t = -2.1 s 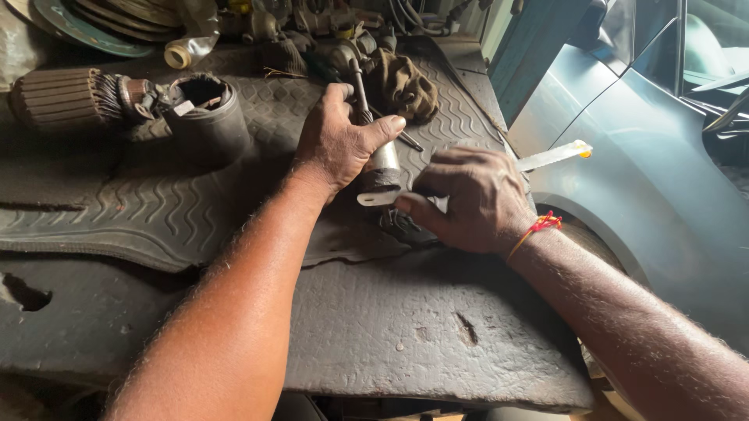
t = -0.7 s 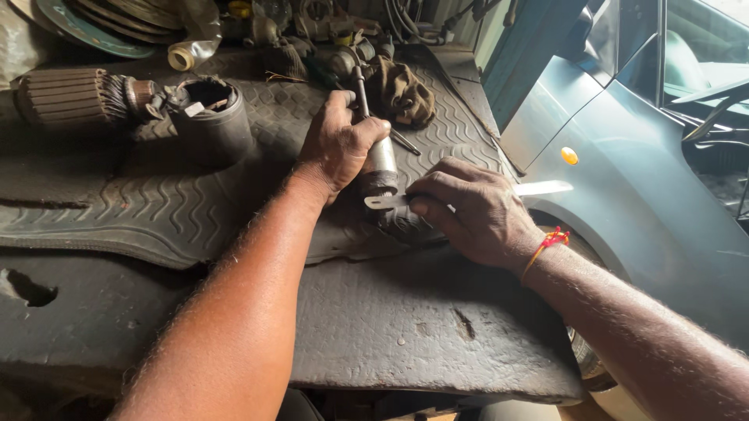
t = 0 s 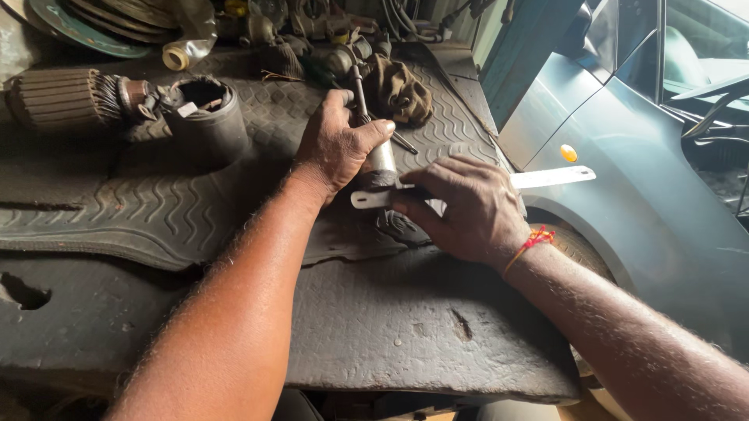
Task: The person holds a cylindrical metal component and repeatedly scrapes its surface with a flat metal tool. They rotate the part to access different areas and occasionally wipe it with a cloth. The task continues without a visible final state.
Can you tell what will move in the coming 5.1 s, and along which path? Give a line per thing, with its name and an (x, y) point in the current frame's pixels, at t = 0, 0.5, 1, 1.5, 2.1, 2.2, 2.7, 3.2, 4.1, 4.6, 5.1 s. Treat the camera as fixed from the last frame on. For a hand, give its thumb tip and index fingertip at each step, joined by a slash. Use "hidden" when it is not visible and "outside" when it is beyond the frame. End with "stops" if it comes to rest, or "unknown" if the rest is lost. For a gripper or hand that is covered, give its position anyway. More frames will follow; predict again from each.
left hand: (390, 125)/(357, 97) (392, 127)/(364, 100) (402, 128)/(370, 96) (409, 131)/(374, 102) (392, 129)/(357, 97) (387, 128)/(360, 95) (378, 127)/(360, 98) (397, 121)/(363, 94) (395, 112)/(375, 96) (376, 125)/(378, 117) (393, 119)/(380, 111)
right hand: (397, 205)/(410, 186) (398, 207)/(409, 198) (400, 213)/(411, 206) (401, 216)/(411, 207) (399, 206)/(409, 196) (401, 219)/(410, 213) (400, 216)/(407, 207) (398, 217)/(404, 208) (405, 214)/(415, 208) (400, 203)/(412, 195) (398, 203)/(410, 194)

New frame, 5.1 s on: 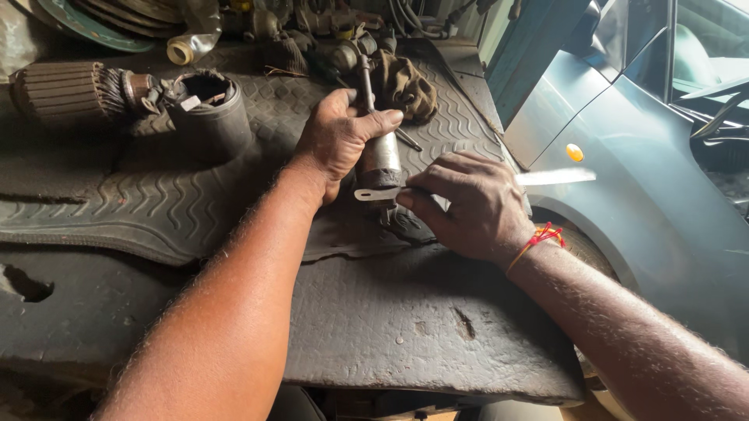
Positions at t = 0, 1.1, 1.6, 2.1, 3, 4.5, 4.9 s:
cylindrical metal armature with shaft: (378, 156) (383, 157) (382, 157) (379, 157) (369, 156) (368, 157) (357, 156)
flat hacksaw blade: (527, 179) (531, 177) (525, 178) (528, 178) (523, 174) (520, 173) (539, 193)
left hand: (398, 114)/(384, 106) (407, 117)/(375, 91) (404, 119)/(380, 96) (402, 119)/(384, 100) (387, 95)/(366, 99) (397, 115)/(363, 109) (358, 112)/(354, 98)
right hand: (401, 198)/(413, 190) (403, 208)/(414, 200) (402, 205)/(411, 195) (403, 205)/(418, 200) (405, 203)/(414, 189) (400, 226)/(413, 216) (426, 167)/(431, 150)

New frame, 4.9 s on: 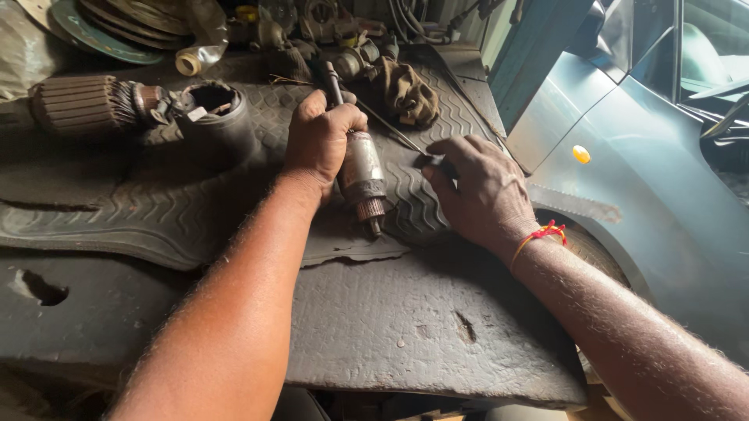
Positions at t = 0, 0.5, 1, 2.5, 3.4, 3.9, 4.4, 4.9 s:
cylindrical metal armature with shaft: (359, 161) (344, 165) (347, 165) (344, 153) (340, 144) (351, 135) (364, 130) (402, 135)
flat hacksaw blade: (541, 196) (514, 181) (501, 172) stops
dirty olive cloth: (407, 92) (407, 92) (395, 86) (410, 152) (390, 150) (415, 150) (408, 151) (447, 151)
left hand: (359, 118)/(356, 105) (327, 93)/(332, 95) (332, 99)/(337, 98) (301, 83)/(304, 89) (285, 76)/(286, 81) (302, 26)/(313, 43) (356, 55)/(343, 69) (416, 76)/(405, 67)
right hand: (427, 171)/(432, 154) (404, 181)/(407, 166) (401, 110)/(412, 95) (376, 187)/(383, 179) (367, 192)/(395, 165) (371, 193)/(382, 171) (376, 187)/(401, 175) (373, 185)/(386, 165)

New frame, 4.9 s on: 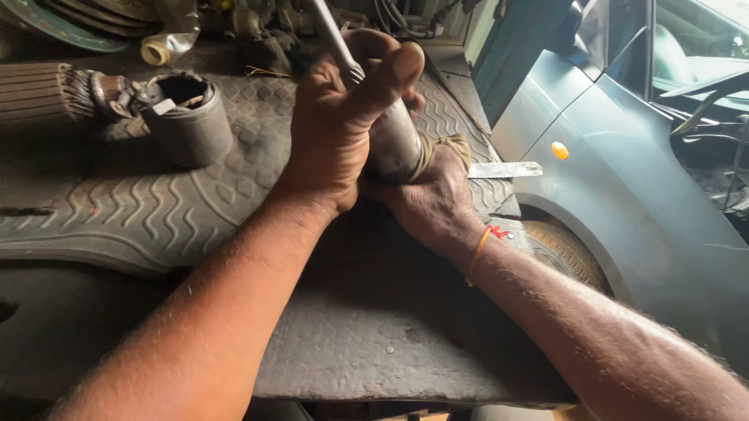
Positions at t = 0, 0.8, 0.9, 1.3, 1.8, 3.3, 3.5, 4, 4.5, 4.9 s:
cylindrical metal armature with shaft: (390, 132) (403, 104) (399, 107) (356, 124) (328, 121) (341, 143) (344, 144) (348, 145) (348, 144) (352, 139)
dirty olive cloth: (435, 149) (443, 134) (434, 138) (408, 157) (389, 133) (407, 127) (409, 126) (411, 109) (375, 95) (371, 97)
left hand: (405, 69)/(392, 60) (441, 96)/(408, 52) (430, 110)/(412, 76) (358, 79)/(369, 77) (323, 77)/(324, 87) (348, 102)/(347, 105) (354, 108)/(348, 107) (359, 105)/(352, 106) (361, 104)/(352, 111) (366, 105)/(353, 113)
right hand: (359, 183)/(372, 163) (383, 160)/(389, 145) (370, 164)/(381, 141) (371, 213)/(386, 204) (365, 172)/(364, 149) (429, 112)/(428, 93) (434, 107)/(431, 94) (421, 107)/(420, 100) (372, 111)/(385, 69) (373, 107)/(365, 90)

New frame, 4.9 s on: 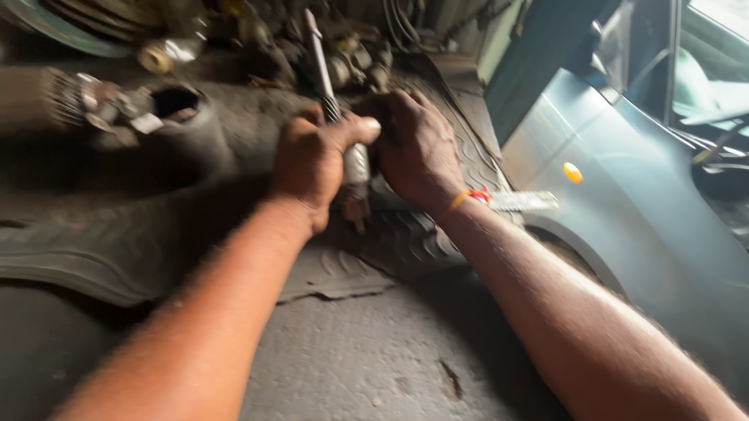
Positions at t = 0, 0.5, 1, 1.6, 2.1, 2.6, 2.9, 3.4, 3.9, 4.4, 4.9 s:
cylindrical metal armature with shaft: (352, 161) (353, 165) (356, 163) (365, 162) (344, 146) (331, 144) (330, 150) (332, 151) (333, 148) (333, 148) (341, 145)
flat hacksaw blade: (500, 201) (500, 201) (500, 201) (500, 201) (500, 201) (538, 213) (460, 233) (470, 176) (458, 181) (461, 183) (464, 185)
left hand: (369, 126)/(355, 133) (366, 123)/(357, 129) (371, 122)/(362, 130) (381, 122)/(369, 132) (356, 100)/(353, 110) (340, 101)/(333, 106) (345, 108)/(336, 115) (344, 111)/(333, 113) (336, 99)/(332, 114) (344, 105)/(338, 111) (339, 98)/(338, 114)
right hand: (377, 126)/(369, 108) (383, 127)/(381, 104) (384, 128)/(382, 103) (393, 121)/(391, 104) (370, 205)/(373, 169) (370, 221)/(386, 187) (392, 207)/(403, 182) (355, 186)/(357, 173) (349, 203)/(355, 193) (345, 200)/(353, 193) (350, 193)/(352, 185)

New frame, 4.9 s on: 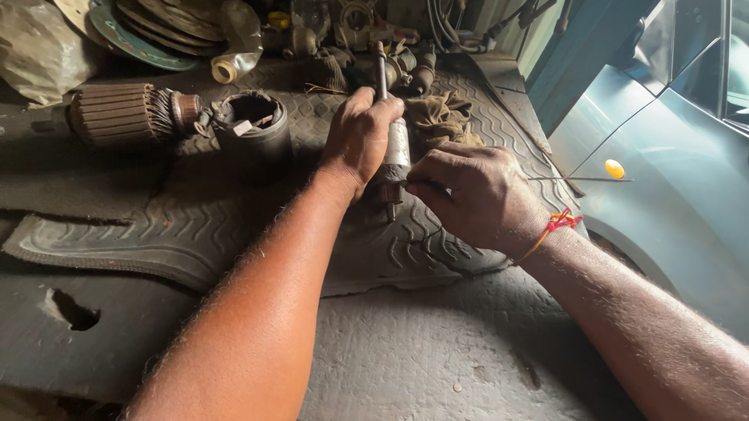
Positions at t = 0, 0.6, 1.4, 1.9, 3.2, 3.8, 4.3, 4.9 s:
flat hacksaw blade: (538, 179) (542, 179) (546, 180) (544, 183) (569, 187) (554, 170) stops
left hand: (396, 99)/(391, 115) (411, 107)/(400, 87) (411, 107)/(398, 102) (411, 107)/(396, 103) (415, 109)/(394, 98) (418, 104)/(404, 97) (416, 105)/(401, 87) (414, 106)/(400, 96)
right hand: (411, 189)/(413, 182) (409, 204)/(413, 195) (421, 183)/(420, 168) (417, 185)/(416, 177) (435, 157)/(438, 139) (419, 187)/(427, 175) (416, 187)/(431, 180) (416, 190)/(433, 183)

